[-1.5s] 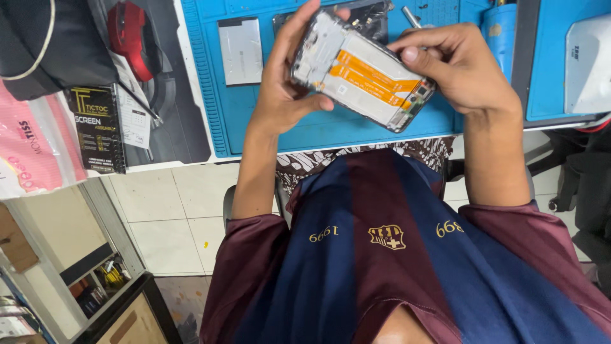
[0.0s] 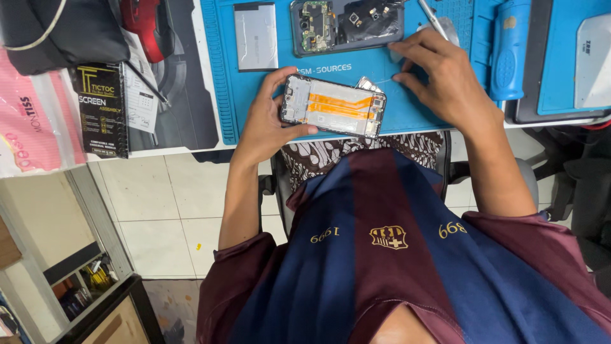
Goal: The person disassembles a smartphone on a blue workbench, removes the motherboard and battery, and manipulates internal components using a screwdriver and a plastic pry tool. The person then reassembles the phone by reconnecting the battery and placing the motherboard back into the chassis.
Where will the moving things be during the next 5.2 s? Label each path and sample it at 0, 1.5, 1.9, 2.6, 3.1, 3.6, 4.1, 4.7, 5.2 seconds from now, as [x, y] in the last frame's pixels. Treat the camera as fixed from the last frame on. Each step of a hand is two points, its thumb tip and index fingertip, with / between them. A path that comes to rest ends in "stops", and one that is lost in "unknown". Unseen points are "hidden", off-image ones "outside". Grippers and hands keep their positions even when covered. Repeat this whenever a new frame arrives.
phone chassis with orange flex cables: [333, 106] [337, 97] [337, 99] [352, 95] [350, 83] [331, 61] [319, 66] [313, 48] [319, 42]
small grey pry pick: hidden [367, 59] [381, 51] [353, 33] [351, 36] [404, 51] [465, 0] [390, 32] hidden
thin white antenna cable: [381, 81] [342, 46] [368, 34] hidden hidden outside stops
left hand: [318, 133]/[296, 70] [322, 106]/[307, 51] [319, 127]/[303, 48] [350, 133]/[332, 32] [354, 123]/[330, 31] [328, 99]/[285, 17] [287, 111]/[270, 7] [248, 39]/[316, 6] [256, 37]/outside
right hand: [395, 82]/[390, 48] [369, 77]/[370, 69] [381, 69]/[383, 60] [347, 56]/[350, 47] [350, 56]/[356, 53] [405, 66]/[409, 65] [470, 12]/[465, 15] [368, 81]/[382, 35] [371, 53]/[374, 47]

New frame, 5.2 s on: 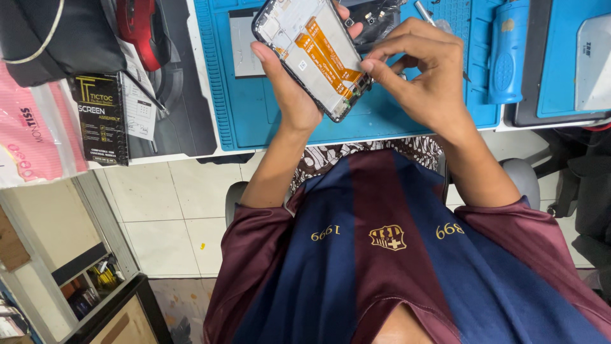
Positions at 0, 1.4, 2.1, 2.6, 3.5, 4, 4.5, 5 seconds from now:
phone chassis with orange flex cables: [312, 54] [314, 55] [313, 70] [324, 81] [322, 76] [309, 62] [316, 57] [333, 62]
left hand: [247, 51]/[317, 7] [241, 30]/[319, 5] [251, 129]/[284, 14] [282, 147]/[285, 30] [269, 135]/[280, 28] [247, 106]/[279, 14] [253, 56]/[315, 8] [268, 25]/[341, 8]
right hand: [366, 62]/[369, 56] [380, 63]/[390, 59] [364, 92]/[366, 82] [359, 87]/[361, 79] [362, 87]/[367, 80] [359, 91]/[365, 78] [354, 94]/[374, 77] [366, 108]/[385, 81]

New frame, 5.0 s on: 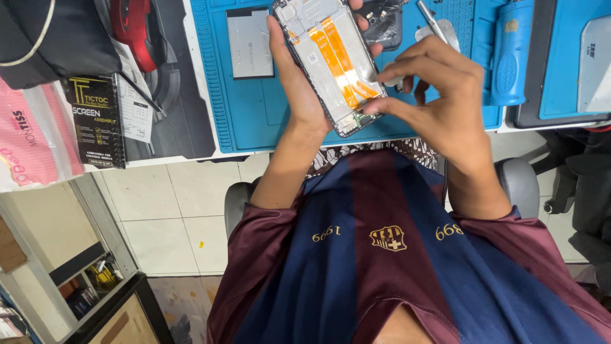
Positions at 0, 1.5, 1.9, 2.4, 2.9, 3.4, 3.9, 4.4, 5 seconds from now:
phone chassis with orange flex cables: [330, 61] [333, 68] [338, 72] [337, 78] [337, 80] [332, 79] stops
small grey pry pick: hidden [397, 75] [404, 80] [410, 87] [418, 91] [412, 93] [411, 94] [411, 91] [412, 43]
left hand: [263, 23]/[338, 5] [264, 15]/[346, 12] [264, 14]/[351, 13] [262, 19]/[354, 20] [259, 16]/[355, 20] [252, 25]/[348, 24] [248, 24]/[342, 25] stops
right hand: [365, 108]/[384, 80] [385, 95]/[393, 88] [398, 100]/[401, 91] [402, 105]/[405, 97] [403, 117]/[410, 102] [400, 119]/[404, 105] [401, 116]/[403, 107] [400, 114]/[403, 104] [405, 55]/[411, 54]

